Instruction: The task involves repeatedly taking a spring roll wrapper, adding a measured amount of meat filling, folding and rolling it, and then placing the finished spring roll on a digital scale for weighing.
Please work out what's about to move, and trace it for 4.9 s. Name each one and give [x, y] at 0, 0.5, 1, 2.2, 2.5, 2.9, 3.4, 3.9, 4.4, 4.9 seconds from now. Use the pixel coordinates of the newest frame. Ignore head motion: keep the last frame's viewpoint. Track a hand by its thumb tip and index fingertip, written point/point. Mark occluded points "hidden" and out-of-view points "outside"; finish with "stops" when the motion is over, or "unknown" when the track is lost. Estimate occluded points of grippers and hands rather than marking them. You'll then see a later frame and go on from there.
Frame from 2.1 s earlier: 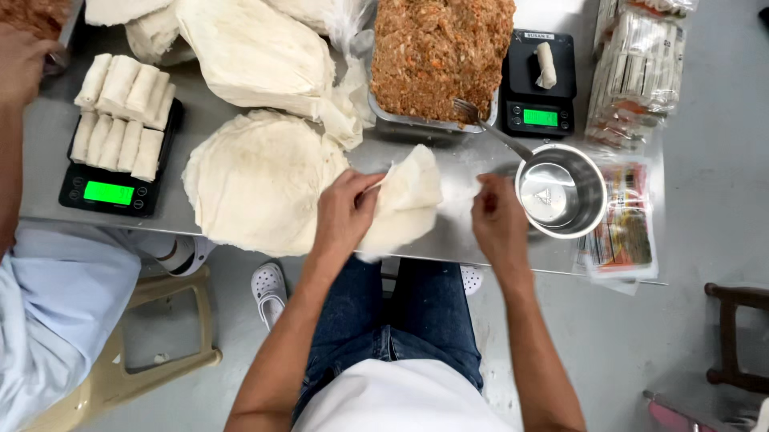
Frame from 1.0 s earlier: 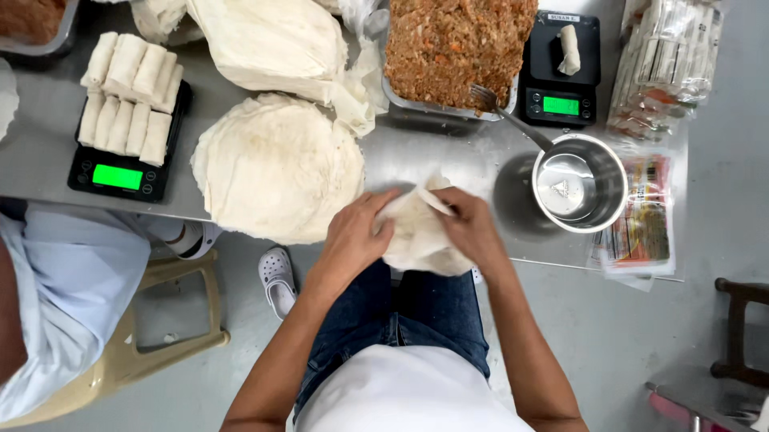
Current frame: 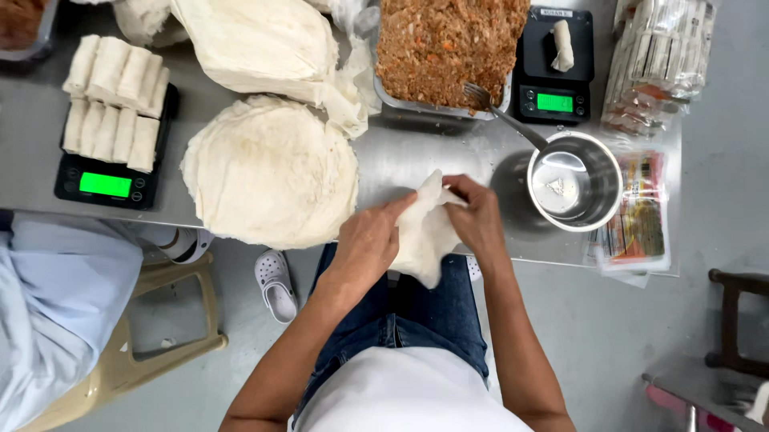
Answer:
thin round spring roll wrapper: [424, 230] [410, 213] [425, 232] [424, 193] stops
metal fork: [505, 116] [505, 116] [505, 116] [514, 93] [515, 100] [475, 221] [569, 70] [527, 92] [510, 131] [462, 219]
left hand: [392, 227]/[419, 192] [374, 201]/[390, 169] [384, 207]/[351, 148] [462, 223]/[454, 181] [435, 227]/[419, 183] [416, 240]/[395, 193] stops
right hand: [433, 211]/[427, 185] [438, 189]/[443, 184] [420, 200]/[422, 200] [520, 103]/[518, 93] [525, 118]/[523, 103] [487, 227]/[481, 217] [576, 90]/[568, 82] [542, 105]/[530, 97] [537, 145]/[525, 141] [480, 226]/[473, 219]

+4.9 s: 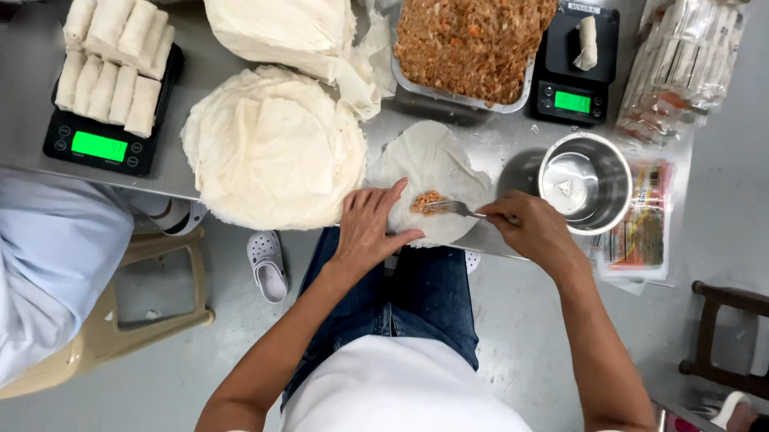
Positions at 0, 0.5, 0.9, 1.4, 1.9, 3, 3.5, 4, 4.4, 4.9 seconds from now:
thin round spring roll wrapper: [430, 182] [430, 182] [430, 174] [426, 169] [429, 165] [420, 203] [418, 201] [416, 204] [418, 197] [421, 193]
metal fork: [471, 212] [490, 218] [508, 93] [512, 109] stops
left hand: [424, 231]/[406, 179] [429, 251]/[416, 212] [425, 211]/[423, 212] [425, 215]/[426, 193] [437, 209]/[448, 193] [436, 250]/[426, 227] [434, 254]/[420, 233] [418, 249]/[421, 216] [417, 215]/[414, 217] [419, 217]/[415, 211]
right hand: [489, 222]/[481, 214] [514, 225]/[500, 215] [510, 104]/[506, 91] [440, 216]/[435, 206] [464, 208]/[467, 200] [586, 201]/[569, 189] [461, 184]/[430, 163] [444, 209]/[431, 184] [428, 224]/[430, 216] [428, 212]/[423, 206]

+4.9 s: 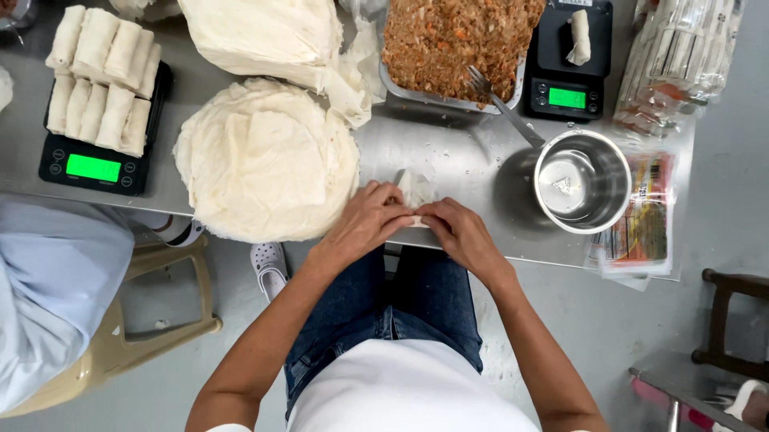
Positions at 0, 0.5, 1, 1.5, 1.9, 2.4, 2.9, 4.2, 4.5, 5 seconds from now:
thin round spring roll wrapper: [416, 198] [413, 196] [411, 194] [408, 193] [400, 184] [421, 206] [427, 197] [591, 36] stops
thin round spring roll wrapper: hidden hidden hidden hidden hidden hidden hidden [401, 196] [418, 187] [426, 185]
left hand: [413, 223]/[410, 217] [414, 207]/[410, 208] [410, 212]/[408, 203] [406, 198]/[405, 189] [404, 195]/[405, 179] [409, 207]/[418, 179] [430, 203]/[435, 193] [364, 199]/[372, 182] [340, 189]/[376, 193] [389, 213]/[385, 197]
right hand: [423, 217]/[418, 211] [421, 212]/[417, 206] [421, 206]/[416, 200] [420, 198]/[414, 191] [415, 188]/[405, 183] [412, 222]/[410, 194] [433, 211]/[428, 192] [456, 194]/[446, 184] [465, 222]/[442, 216] [403, 219]/[400, 214]

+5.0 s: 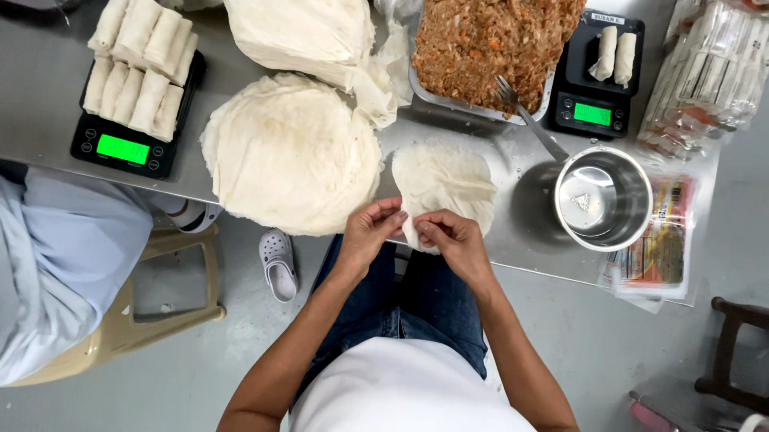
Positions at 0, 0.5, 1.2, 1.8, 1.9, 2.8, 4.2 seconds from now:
thin round spring roll wrapper: [445, 192] [453, 190] [448, 198] [445, 205] [445, 206] [453, 210] [455, 211]
left hand: [405, 217]/[403, 201] [406, 223]/[412, 213] [398, 213]/[398, 196] [386, 218]/[383, 199] [394, 221]/[385, 197] [414, 236]/[415, 217] [410, 242]/[412, 219]
right hand: [419, 224]/[417, 219] [424, 214]/[424, 203] [426, 220]/[423, 213] [414, 244]/[410, 234] [412, 251]/[410, 240] [429, 234]/[424, 232] [423, 242]/[419, 239]

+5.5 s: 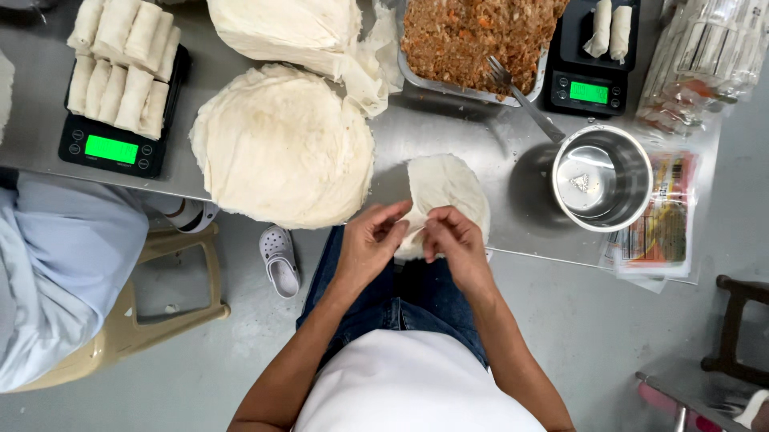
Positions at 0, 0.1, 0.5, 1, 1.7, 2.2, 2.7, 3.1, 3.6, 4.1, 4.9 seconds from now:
thin round spring roll wrapper: [446, 199] [436, 211] [434, 209] [429, 223] [439, 209] [437, 213] [458, 200] [448, 191] [427, 174] stops
metal fork: [525, 102] [525, 102] [525, 102] [525, 102] [525, 102] [525, 102] [525, 102] [525, 102] [526, 98] [593, 49] [500, 189]
layered round spring roll wrappers: hidden hidden hidden hidden [401, 224] [406, 214] [317, 163] [296, 164] stops
left hand: [407, 226]/[403, 200] [399, 219]/[404, 201] [398, 217]/[398, 197] [393, 214]/[416, 198] [409, 186]/[410, 183] [407, 184]/[411, 171] [263, 144]/[268, 134] [427, 193]/[409, 145] [457, 219]/[450, 176] [466, 209]/[449, 159] [432, 219]/[416, 172]
right hand: [430, 224]/[430, 221] [445, 218]/[441, 217] [435, 205]/[429, 195] [438, 196]/[447, 174] [470, 198]/[465, 191] [466, 187]/[457, 182] [499, 173]/[506, 176] [469, 171]/[464, 169] [534, 139]/[533, 127] [604, 85]/[601, 77] [525, 203]/[520, 187]

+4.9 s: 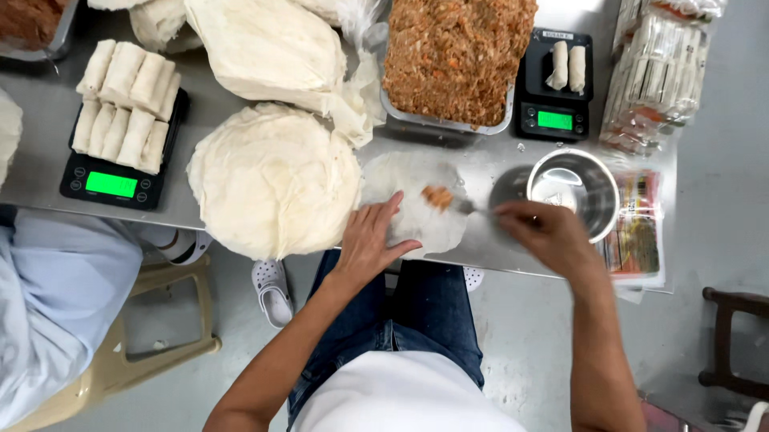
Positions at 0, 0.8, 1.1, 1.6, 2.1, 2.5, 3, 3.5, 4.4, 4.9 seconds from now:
thin round spring roll wrapper: [415, 202] [415, 202] [415, 202] [413, 200] [414, 191] [412, 187] [408, 185] [423, 199] [429, 202] [430, 201]
metal fork: [478, 210] [464, 250] [497, 176] [492, 131] stops
dab of meat filling: [437, 197] [422, 221] [422, 221] [422, 221] hidden hidden hidden hidden hidden hidden
left hand: [417, 240]/[401, 197] [431, 237]/[415, 195] [404, 241]/[395, 237] [420, 233]/[415, 232] [419, 211]/[415, 211] [412, 222]/[412, 211] [430, 232]/[432, 215] [408, 227]/[422, 219] [440, 244]/[437, 221] [430, 242]/[438, 207]
right hand: [502, 222]/[497, 207] [474, 254]/[470, 246] [513, 196]/[507, 183] [449, 201]/[443, 195] [442, 207]/[436, 202] [438, 231]/[432, 218] [443, 217]/[439, 204] [438, 237]/[424, 231] [505, 201]/[476, 183] [471, 209]/[459, 189]

